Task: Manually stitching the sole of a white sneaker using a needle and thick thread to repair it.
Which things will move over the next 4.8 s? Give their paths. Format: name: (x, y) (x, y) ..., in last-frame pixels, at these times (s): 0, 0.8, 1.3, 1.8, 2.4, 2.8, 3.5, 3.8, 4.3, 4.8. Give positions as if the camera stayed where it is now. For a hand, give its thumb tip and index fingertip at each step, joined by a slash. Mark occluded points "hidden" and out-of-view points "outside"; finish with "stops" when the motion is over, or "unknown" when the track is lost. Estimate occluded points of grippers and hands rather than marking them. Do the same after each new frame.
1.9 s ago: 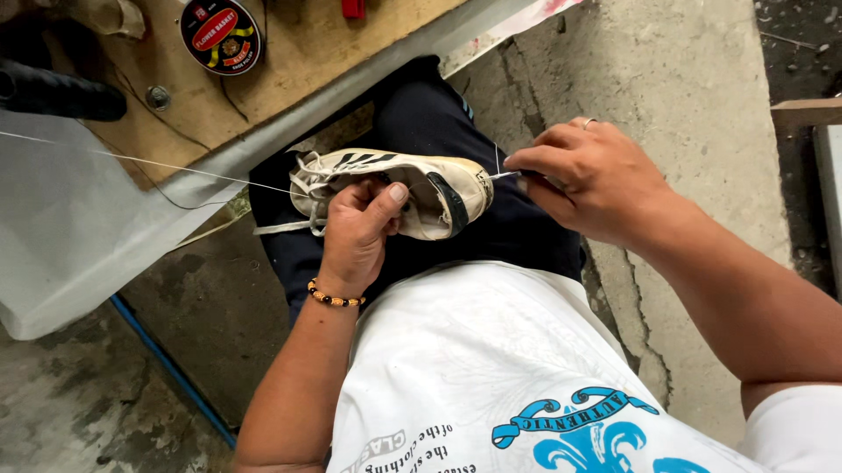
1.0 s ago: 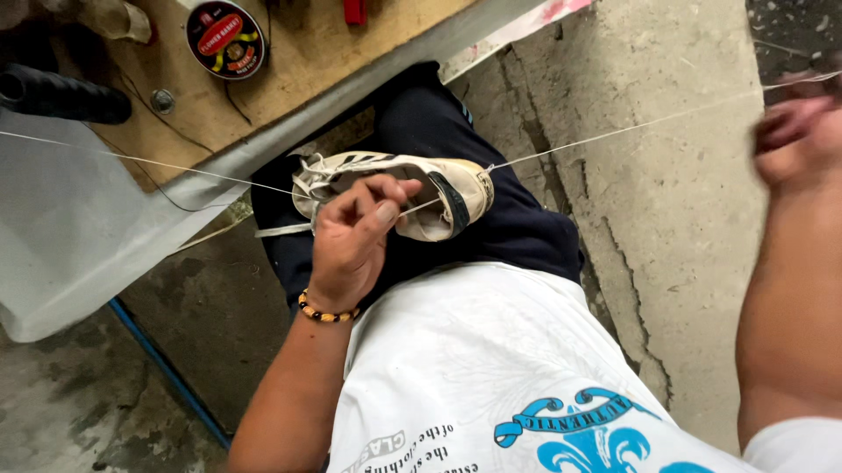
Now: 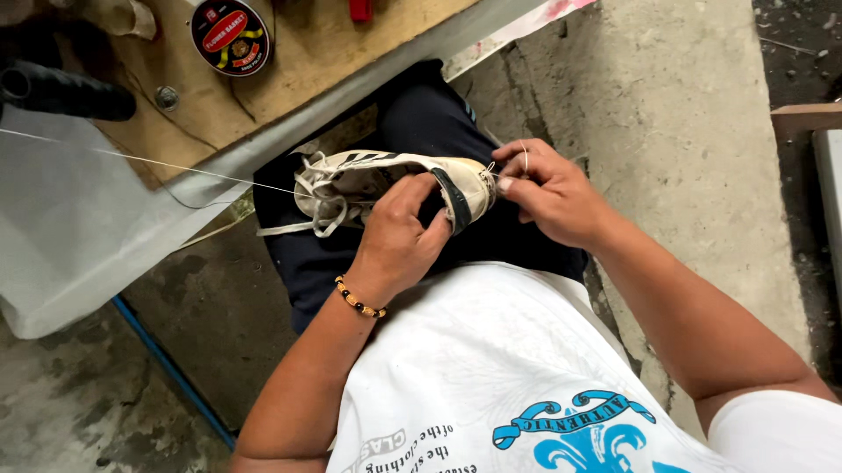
white sneaker with dark stripes: (393, 188) (388, 187) (387, 187) (388, 183) (387, 183) (385, 183) (375, 188) (371, 189) stops
black-handled stitching awl: (508, 180) (499, 178) (516, 176) (557, 195) (517, 190) (515, 190) (493, 178) (482, 181) (472, 180) (469, 175)
thick white thread: (507, 160) (500, 147) (419, 181) (265, 185) (254, 181) stops
left hand: (445, 210)/(446, 181) (434, 209)/(418, 198) (439, 201)/(422, 197) (466, 190)/(462, 175) (468, 188)/(468, 173) (470, 189)/(470, 172) (452, 193)/(454, 181) (450, 187)/(453, 173) (443, 186)/(446, 167) (443, 191)/(440, 179)
right hand: (504, 184)/(501, 187) (460, 201)/(500, 168) (520, 158)/(513, 150) (554, 202)/(542, 178) (511, 194)/(491, 170) (512, 194)/(490, 174) (495, 180)/(483, 177) (485, 190)/(481, 185) (483, 186)/(484, 174) (468, 192)/(468, 166)

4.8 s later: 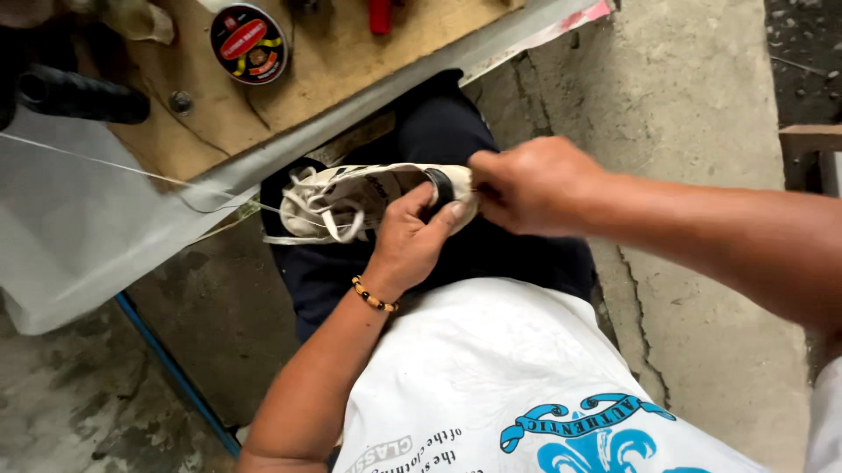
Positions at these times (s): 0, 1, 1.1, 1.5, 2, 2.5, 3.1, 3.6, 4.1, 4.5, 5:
white sneaker with dark stripes: (379, 200) (389, 196) (390, 196) (390, 193) (406, 191) stops
black-handled stitching awl: (484, 189) (503, 184) (504, 183) (521, 179) (564, 162) (517, 180) (529, 170) (539, 175) (656, 155) (544, 192) (531, 168)
thick white thread: (261, 206) (270, 200) (272, 200) (276, 202) (528, 164) (407, 197) (411, 200) stops
left hand: (457, 204)/(454, 191) (447, 203)/(462, 183) (448, 202)/(465, 183) (447, 200)/(463, 196) (450, 187)/(463, 174) (366, 209)/(377, 195) (372, 210)/(379, 198) (378, 207)/(385, 197) (380, 208)/(389, 201) (381, 208)/(382, 197) (373, 212)/(377, 196)
right hand: (482, 206)/(484, 180) (491, 196)/(506, 181) (490, 194)/(505, 180) (488, 195)/(542, 184) (569, 145)/(545, 155) (478, 201)/(505, 182) (521, 181)/(508, 165) (537, 177)/(529, 166) (657, 150)/(640, 151) (533, 197)/(526, 181) (521, 173)/(511, 160)

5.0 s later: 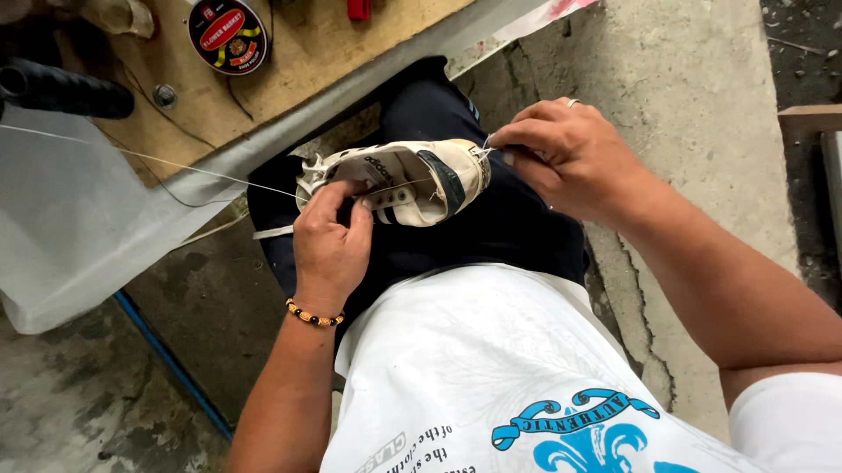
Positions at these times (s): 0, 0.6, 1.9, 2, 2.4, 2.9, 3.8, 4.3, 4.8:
black-handled stitching awl: (514, 151) (521, 159) (514, 154) (529, 158) (522, 165) (504, 168) (528, 190) (524, 185) (512, 186)
thick white thread: (399, 185) (401, 184) (416, 207) (419, 203) (292, 200) (408, 179) (276, 176) stops
left hand: (361, 202)/(365, 186) (365, 199)/(370, 187) (380, 225)/(370, 249) (408, 213)/(411, 212) (437, 203)/(433, 179) (396, 187)/(376, 208) (465, 183)/(470, 189) (468, 180)/(474, 180) (468, 181)/(474, 178)
right hand: (505, 157)/(494, 144) (519, 160)/(508, 151) (508, 166)/(495, 159) (543, 149)/(537, 175) (481, 189)/(501, 154) (462, 177)/(503, 173) (516, 193)/(498, 167) (515, 187)/(496, 163) (515, 183)/(510, 179)

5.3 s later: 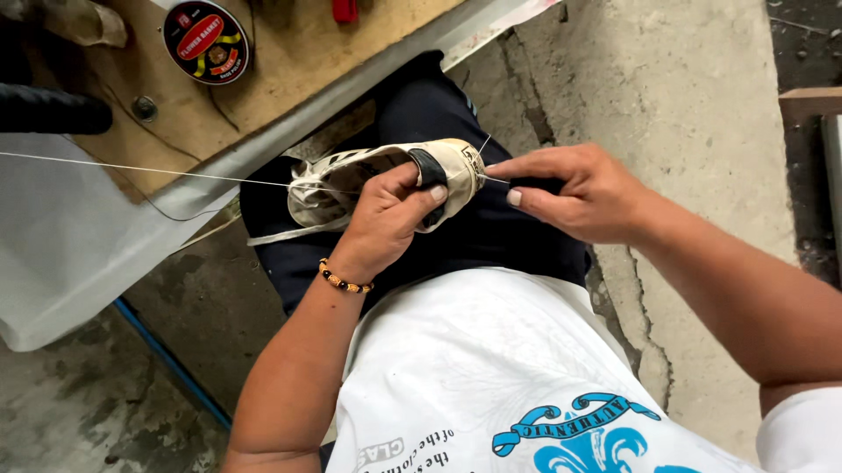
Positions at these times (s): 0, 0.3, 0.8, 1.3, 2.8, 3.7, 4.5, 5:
white sneaker with dark stripes: (387, 183) (387, 184) (382, 185) (368, 189) (347, 203) (358, 184) (360, 181) (357, 188)
black-handled stitching awl: (526, 184) (521, 185) (508, 184) (478, 172) hidden (485, 155) (484, 156) (473, 160)
thick white thread: (270, 184) (270, 184) (270, 184) (270, 184) (270, 184) (376, 190) (249, 159) (247, 164)
left hand: (453, 181)/(456, 173) (455, 183)/(459, 172) (455, 184)/(462, 180) (442, 185)/(449, 184) (424, 185)/(425, 191) (375, 210)/(360, 184) (399, 182)/(393, 176) (401, 181)/(411, 167)
right hand: (510, 191)/(489, 165) (504, 188)/(483, 167) (502, 181)/(484, 170) (484, 180)/(476, 185) (464, 184)/(461, 173) (467, 158)/(468, 148) (470, 162)/(465, 146) (455, 170)/(478, 159)

